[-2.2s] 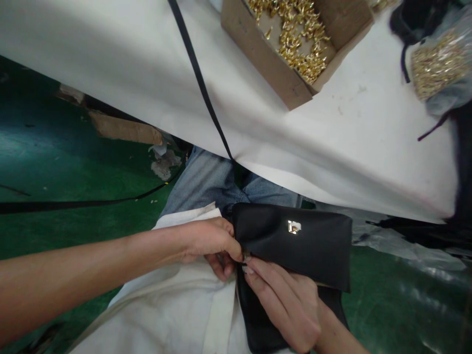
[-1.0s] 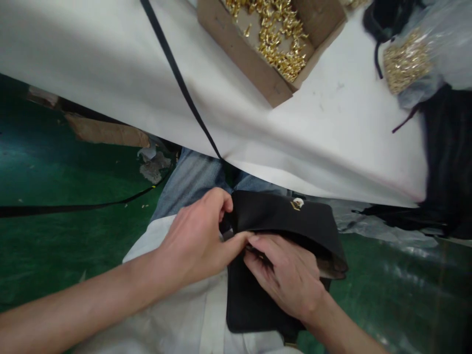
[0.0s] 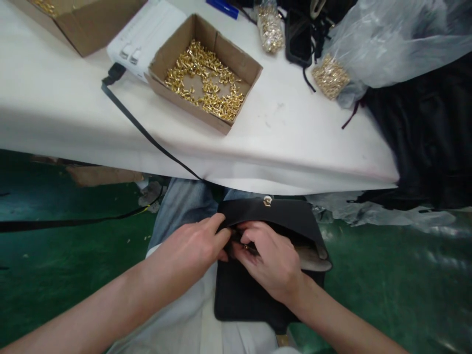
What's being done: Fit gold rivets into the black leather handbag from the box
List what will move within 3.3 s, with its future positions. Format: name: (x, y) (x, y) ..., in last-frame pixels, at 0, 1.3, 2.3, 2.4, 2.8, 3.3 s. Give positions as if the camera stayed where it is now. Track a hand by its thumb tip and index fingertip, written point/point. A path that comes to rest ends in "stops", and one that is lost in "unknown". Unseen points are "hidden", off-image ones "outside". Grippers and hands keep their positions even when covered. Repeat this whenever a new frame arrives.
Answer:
black leather handbag: (271, 258) (269, 262) (265, 275) (265, 276) (261, 273) (262, 278)
left hand: (218, 247)/(225, 243) (216, 248)/(221, 248) (213, 250)/(216, 254) (214, 250)/(217, 253) (211, 254)/(219, 250) (211, 262)/(222, 256)
right hand: (241, 241)/(242, 247) (237, 253)/(225, 246) (228, 241)/(224, 246) (227, 241)/(223, 246) (223, 243)/(224, 243) (214, 250)/(217, 242)

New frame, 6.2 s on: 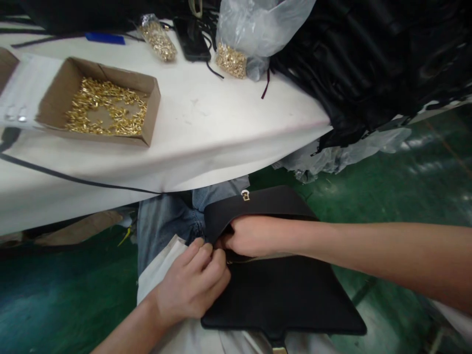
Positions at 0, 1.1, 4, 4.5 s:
black leather handbag: (274, 265) (277, 263) (257, 262) (256, 261)
left hand: (218, 267)/(223, 269) (218, 266)/(225, 255) (205, 280)/(211, 262) (203, 252)/(208, 246)

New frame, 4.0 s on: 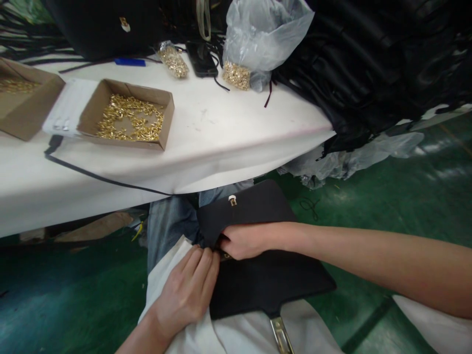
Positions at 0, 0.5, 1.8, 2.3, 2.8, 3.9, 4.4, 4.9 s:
black leather handbag: (262, 260) (261, 256) (236, 247) (244, 256) (241, 259) (243, 262) (232, 267) (230, 267)
left hand: (212, 272)/(218, 257) (210, 247)/(215, 241) (209, 215)/(213, 194) (217, 235)/(226, 218) (215, 234)/(224, 221) (221, 231)/(227, 227) (209, 251)/(230, 219) (209, 251)/(215, 245)
right hand: (203, 246)/(201, 237) (223, 241)/(213, 242) (225, 220)/(211, 215) (234, 227)/(229, 228) (233, 231)/(218, 233) (238, 232)/(229, 234) (230, 242)/(225, 246) (226, 243)/(220, 247)

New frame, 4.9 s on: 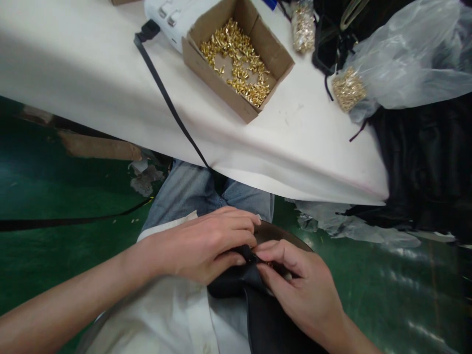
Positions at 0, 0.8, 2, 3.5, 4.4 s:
black leather handbag: (265, 295) (269, 282) (281, 277) (282, 273) (279, 280)
left hand: (244, 260)/(254, 260) (233, 264)/(239, 273) (232, 302)/(237, 296) (233, 281)/(277, 240) (229, 279)/(259, 260)
right hand: (260, 260)/(255, 262) (255, 273)/(257, 283) (261, 303)/(260, 322) (264, 290)/(250, 293) (266, 283)/(265, 295)

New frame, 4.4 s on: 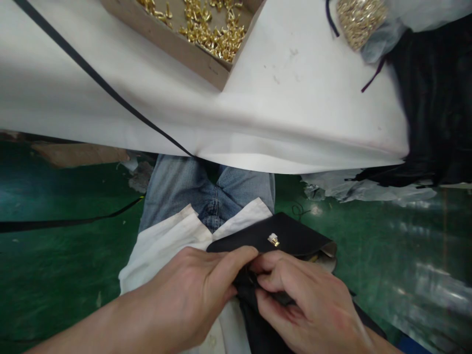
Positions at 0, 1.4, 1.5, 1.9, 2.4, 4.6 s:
black leather handbag: (282, 275) (285, 266) (286, 266) (286, 268) (285, 273) (288, 264)
left hand: (227, 279)/(257, 256) (225, 300)/(252, 273) (225, 302)/(256, 270) (219, 296)/(243, 267) (223, 286)/(247, 269) (234, 275)/(248, 267)
right hand: (268, 278)/(267, 295) (266, 284)/(267, 300) (265, 284)/(268, 302) (264, 282)/(250, 286) (273, 289)/(258, 296) (260, 276)/(259, 290)

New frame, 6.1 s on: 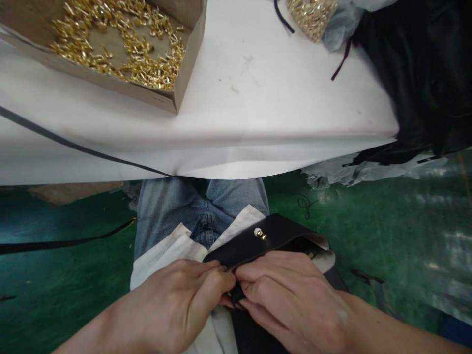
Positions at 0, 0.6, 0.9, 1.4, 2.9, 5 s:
left hand: (226, 298)/(236, 292) (229, 302)/(236, 298) (230, 305)/(237, 302) (234, 325)/(234, 293) unknown
right hand: (247, 296)/(251, 310) (248, 291)/(241, 299) (247, 294)/(244, 307) (248, 295)/(245, 314) (251, 302)/(241, 318) (253, 295)/(237, 298)

